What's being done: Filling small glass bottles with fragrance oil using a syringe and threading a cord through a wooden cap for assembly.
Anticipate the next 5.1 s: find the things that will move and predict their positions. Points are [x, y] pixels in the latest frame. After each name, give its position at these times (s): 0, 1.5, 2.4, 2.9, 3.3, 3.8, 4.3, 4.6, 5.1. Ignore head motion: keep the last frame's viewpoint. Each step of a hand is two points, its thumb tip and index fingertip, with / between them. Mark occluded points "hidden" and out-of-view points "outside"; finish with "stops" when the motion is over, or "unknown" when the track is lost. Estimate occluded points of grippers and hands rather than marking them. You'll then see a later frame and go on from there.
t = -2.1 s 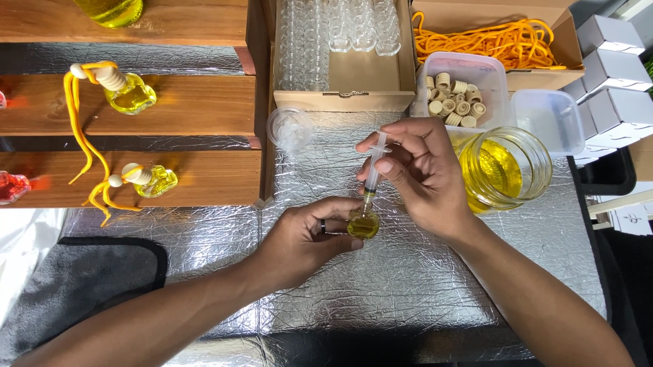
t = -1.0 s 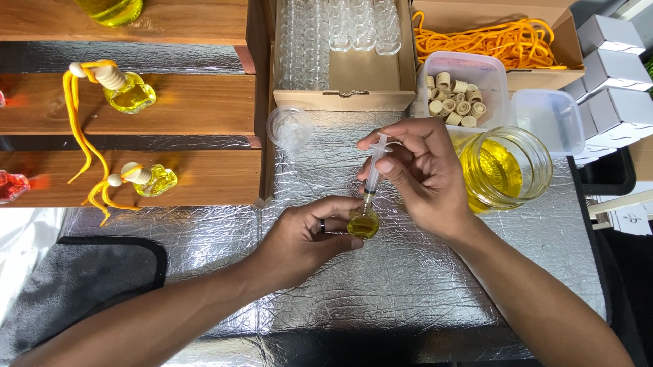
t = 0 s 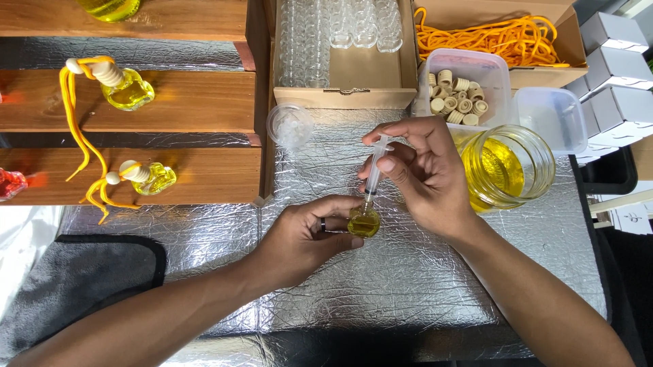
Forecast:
clear plastic syringe: [375, 165] [375, 166] [374, 168] [376, 170] [376, 170] [374, 170] [393, 177] [573, 127] [525, 160]
right hand: [382, 158]/[388, 131] [383, 158]/[387, 133] [377, 165]/[381, 136] [380, 175]/[386, 135] [376, 178]/[391, 136] [376, 177]/[393, 128] [392, 191]/[400, 153] [606, 126]/[630, 72] [519, 168]/[528, 154]

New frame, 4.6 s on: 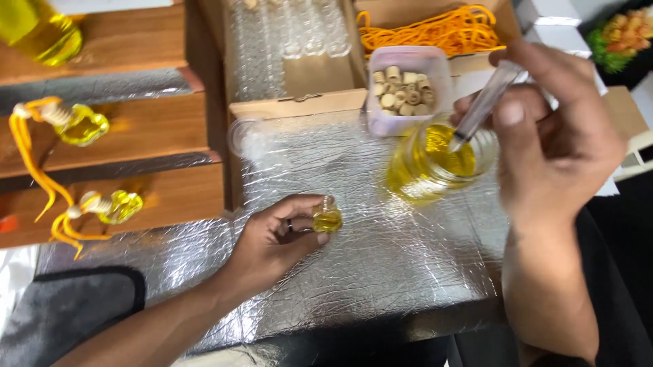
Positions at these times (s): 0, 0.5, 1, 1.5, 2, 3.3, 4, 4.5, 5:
clear plastic syringe: [484, 106] [463, 142] [457, 148] [458, 147] [460, 145] [460, 140] stops
right hand: [509, 102]/[520, 52] [460, 149]/[464, 135] [464, 145]/[455, 139] [461, 147]/[452, 137] [459, 151]/[450, 131] [460, 151]/[451, 122] [458, 150]/[451, 122] [459, 148]/[450, 120] [464, 148]/[450, 117]

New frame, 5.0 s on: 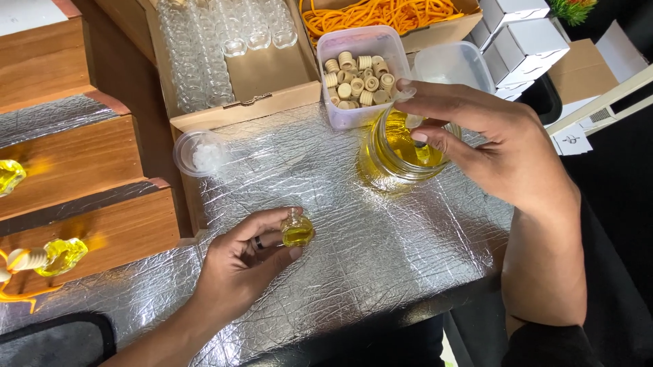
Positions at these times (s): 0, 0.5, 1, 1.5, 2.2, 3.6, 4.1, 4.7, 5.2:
clear plastic syringe: [415, 126] [415, 126] [416, 126] [417, 125] [416, 126] [417, 127] [444, 102] [451, 102] [471, 91]
right hand: [422, 136]/[402, 106] [418, 136]/[402, 103] [420, 135]/[401, 104] [421, 134]/[402, 103] [422, 134]/[401, 101] [419, 136]/[405, 99] [441, 108]/[437, 90] [449, 94]/[459, 71] [463, 90]/[485, 67]

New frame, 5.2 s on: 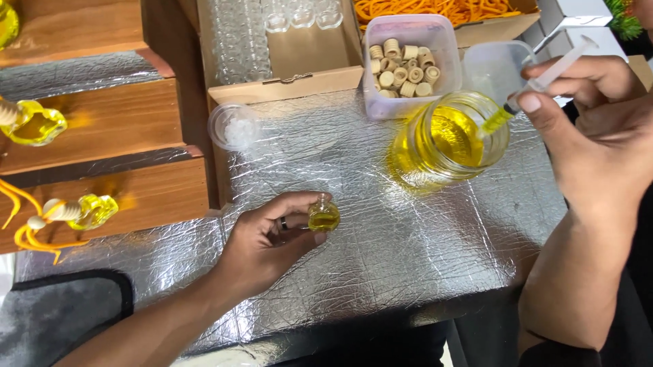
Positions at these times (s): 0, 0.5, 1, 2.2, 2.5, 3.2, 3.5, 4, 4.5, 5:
clear plastic syringe: [529, 94] [566, 78] [385, 118] [323, 153] [322, 155] stops
left hand: [323, 239]/[326, 203] [317, 234]/[318, 200] [312, 235]/[310, 195] [320, 237]/[319, 200] [321, 241]/[321, 204] stops
right hand: [520, 92]/[550, 70] [592, 65]/[584, 42] [400, 122]/[407, 48] [333, 155]/[340, 96] [330, 158]/[335, 100] [324, 174]/[325, 102] [324, 173]/[327, 101] [325, 172]/[326, 102] stops

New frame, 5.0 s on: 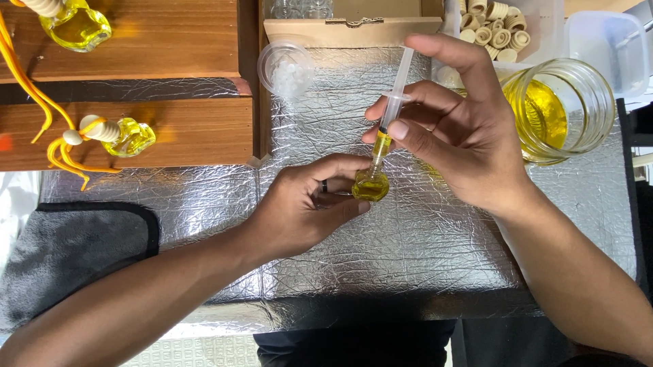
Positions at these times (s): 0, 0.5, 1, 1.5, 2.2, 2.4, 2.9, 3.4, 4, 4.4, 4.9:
right hand: [391, 130]/[413, 49] [392, 132]/[413, 49] [393, 131]/[411, 51] [392, 132]/[408, 54] [391, 133]/[409, 51] [392, 132]/[409, 52] [393, 135]/[410, 54] [393, 135]/[411, 58] [391, 132]/[406, 60] stops

